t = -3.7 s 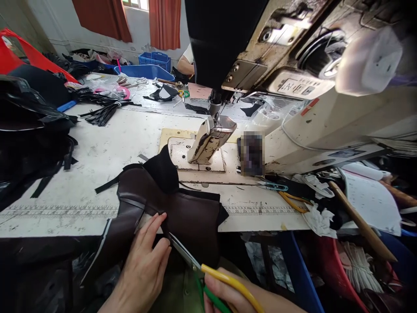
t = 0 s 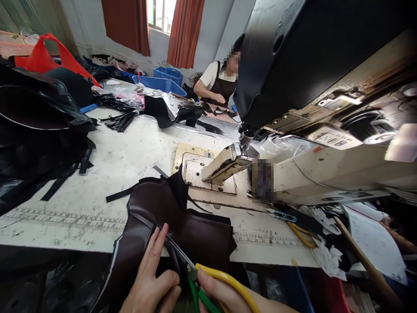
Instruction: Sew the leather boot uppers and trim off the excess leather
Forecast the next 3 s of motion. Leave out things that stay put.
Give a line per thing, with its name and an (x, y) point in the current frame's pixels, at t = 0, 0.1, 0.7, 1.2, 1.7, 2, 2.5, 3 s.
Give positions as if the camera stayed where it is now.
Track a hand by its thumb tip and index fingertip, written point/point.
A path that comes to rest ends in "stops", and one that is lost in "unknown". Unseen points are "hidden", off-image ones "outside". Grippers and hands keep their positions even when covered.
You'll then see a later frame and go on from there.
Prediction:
scissors with yellow and green handles: (194, 275) (196, 273) (190, 273) (186, 272) (181, 267) (179, 267) (172, 261) (154, 240)
dark brown leather boot upper: (166, 228) (171, 227) (169, 228) (167, 230) (164, 228) (167, 226) (164, 223) (163, 218)

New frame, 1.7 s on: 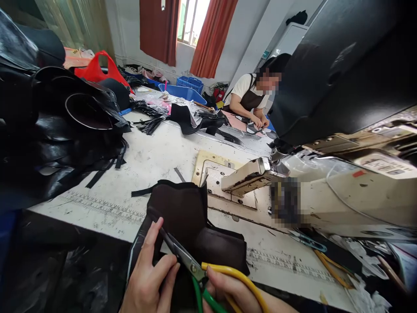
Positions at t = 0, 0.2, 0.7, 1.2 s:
scissors with yellow and green handles: (198, 273) (196, 272) (190, 265) (176, 240)
dark brown leather boot upper: (186, 230) (189, 229) (187, 226) (186, 221)
left hand: (169, 263)/(176, 265) (169, 264)/(176, 270) (165, 261)/(169, 275) (161, 272)/(163, 289)
right hand: (207, 263)/outside (206, 263)/(205, 312) (200, 255)/(199, 309) (180, 232)/(177, 276)

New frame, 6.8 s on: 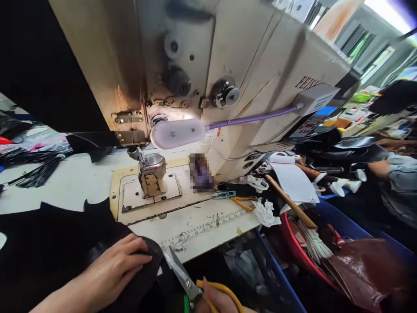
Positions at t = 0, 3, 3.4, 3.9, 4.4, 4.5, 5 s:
scissors with yellow and green handles: (193, 292) (182, 304) (198, 308) (190, 300) (187, 295) (186, 296) (186, 289)
dark brown leather boot upper: (72, 252) (76, 273) (64, 294) (65, 290) (69, 286) (69, 285) (69, 281)
left hand: (141, 261)/(153, 263) (145, 264)/(147, 259) (143, 262)/(159, 247) (146, 258)/(157, 249) (147, 258)/(159, 253) stops
right hand: (199, 276)/outside (193, 277)/outside (206, 284)/outside (198, 273)/outside (191, 275)/outside (190, 278)/outside (191, 271)/outside

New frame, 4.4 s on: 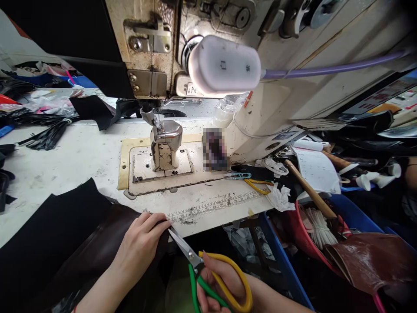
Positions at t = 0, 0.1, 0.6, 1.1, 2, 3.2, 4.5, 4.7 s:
scissors with yellow and green handles: (195, 260) (195, 261) (196, 256) (190, 263) (188, 273) (181, 272) (168, 271) (166, 271)
dark brown leather boot upper: (85, 243) (85, 243) (85, 239) (97, 231) (87, 250) (82, 249) (66, 248) (67, 248)
left hand: (158, 226)/(170, 223) (159, 225)/(169, 224) (161, 225)/(168, 225) (166, 226)/(166, 231) (166, 261)/(168, 269) (149, 257)/(149, 261) (125, 241)/(128, 248) (129, 246)/(133, 250)
right hand: (200, 245)/(203, 309) (200, 247)/(204, 307) (200, 241)/(207, 297) (194, 249)/(190, 298) (199, 249)/outside (185, 248)/outside unknown

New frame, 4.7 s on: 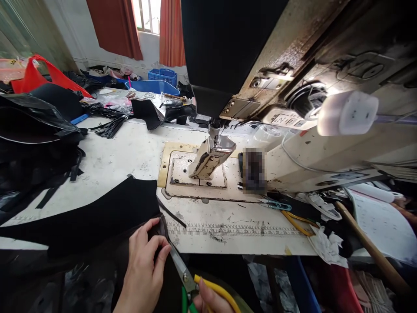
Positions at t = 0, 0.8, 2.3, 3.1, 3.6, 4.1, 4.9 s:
scissors with yellow and green handles: (189, 283) (182, 278) hidden (248, 231) (247, 229) (236, 229) (222, 229)
dark brown leather boot upper: (117, 228) (118, 227) (178, 245) (185, 248) (188, 245) (187, 256) (184, 248)
left hand: (164, 244)/(166, 249) (161, 253)/(162, 266) (204, 231)/(209, 231) (207, 229)/(206, 234) (219, 230)/(216, 232) (224, 231)/(217, 230) (221, 220)/(215, 222)

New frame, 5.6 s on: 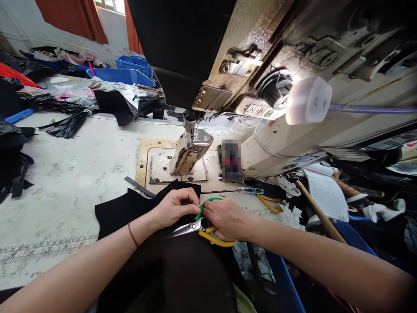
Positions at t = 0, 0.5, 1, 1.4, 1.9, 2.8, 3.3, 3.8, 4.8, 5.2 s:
scissors with yellow and green handles: (199, 225) (198, 226) (197, 224) (195, 224) (190, 223) (195, 218) (192, 222) (185, 227) (165, 229) (163, 214)
dark brown leather boot upper: (168, 254) (169, 254) (168, 254) (166, 252) (164, 239) (168, 255) (165, 259) (161, 260) (153, 255) (143, 250)
left hand: (202, 208)/(196, 210) (199, 202)/(193, 203) (194, 198)/(189, 200) (195, 198)/(189, 201) (162, 245)/(158, 221) (172, 228)/(172, 235) (169, 229)/(172, 236) (168, 226)/(169, 233) (97, 238)/(97, 227) (103, 242)/(117, 239)
right hand: (211, 225)/(208, 218) (211, 225)/(208, 218) (211, 224)/(207, 217) (209, 220)/(205, 215) (207, 212)/(205, 215) (213, 216)/(206, 209) (208, 217)/(204, 214) (200, 223)/(196, 217) (184, 231)/(180, 225) (185, 217)/(176, 212)

